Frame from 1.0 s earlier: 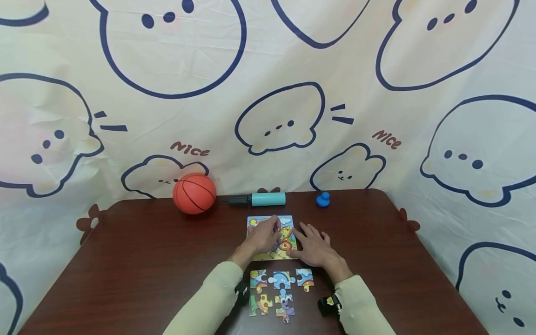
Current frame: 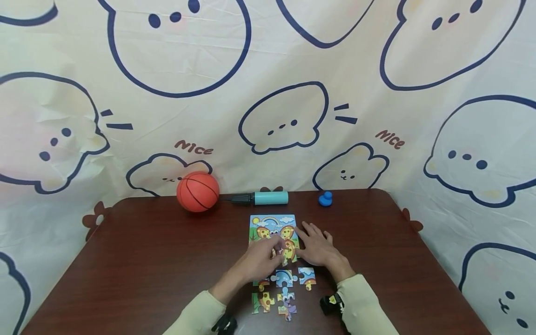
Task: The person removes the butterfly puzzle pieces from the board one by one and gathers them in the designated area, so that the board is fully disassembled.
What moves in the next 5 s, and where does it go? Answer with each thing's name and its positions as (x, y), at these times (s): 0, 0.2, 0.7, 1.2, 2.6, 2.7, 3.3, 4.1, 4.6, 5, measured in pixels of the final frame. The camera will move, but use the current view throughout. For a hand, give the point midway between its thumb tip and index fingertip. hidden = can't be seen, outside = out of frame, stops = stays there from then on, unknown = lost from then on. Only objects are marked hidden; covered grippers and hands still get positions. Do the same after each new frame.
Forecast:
puzzle piece with yellow wing: (289, 249) (293, 264) (306, 290) (310, 304) stops
green corner puzzle piece: hidden (256, 250) (256, 250) (256, 250) (256, 250) (256, 250) (256, 250) (258, 250) (260, 252) (266, 277)
left hand: (280, 253) (284, 263) (296, 290) (298, 299) (256, 245) (255, 246) (255, 246) (255, 243) (257, 239) (263, 267)

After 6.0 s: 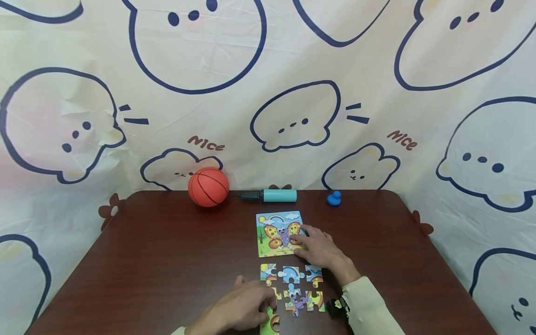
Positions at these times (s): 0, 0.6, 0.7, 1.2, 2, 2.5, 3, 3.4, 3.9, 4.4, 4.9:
puzzle piece with purple butterfly tail: (283, 248) (283, 248) (283, 248) (283, 248) (283, 248) (283, 248) (285, 247) (287, 250) (294, 272) (303, 303) (302, 326)
left hand: (267, 316) (268, 287) (269, 277) (267, 248) (274, 244) (274, 245) (274, 239) (280, 247) (285, 269) (293, 301) (290, 323)

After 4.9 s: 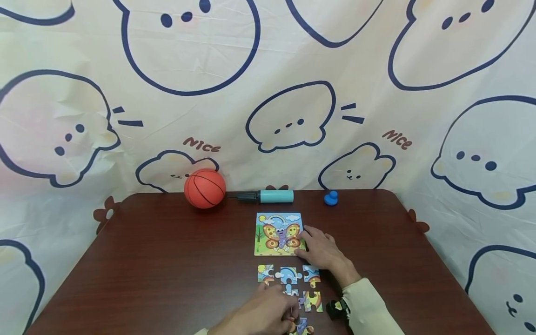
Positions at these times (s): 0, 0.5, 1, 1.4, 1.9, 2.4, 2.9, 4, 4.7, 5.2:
corner puzzle piece with orange wing: (296, 246) (296, 246) (296, 246) (296, 246) (296, 246) (296, 246) (295, 244) (301, 269) (319, 323) (323, 331)
left hand: (288, 324) (285, 307) (276, 252) (276, 242) (281, 241) (284, 244) (284, 240) (294, 261) (313, 315) (313, 321)

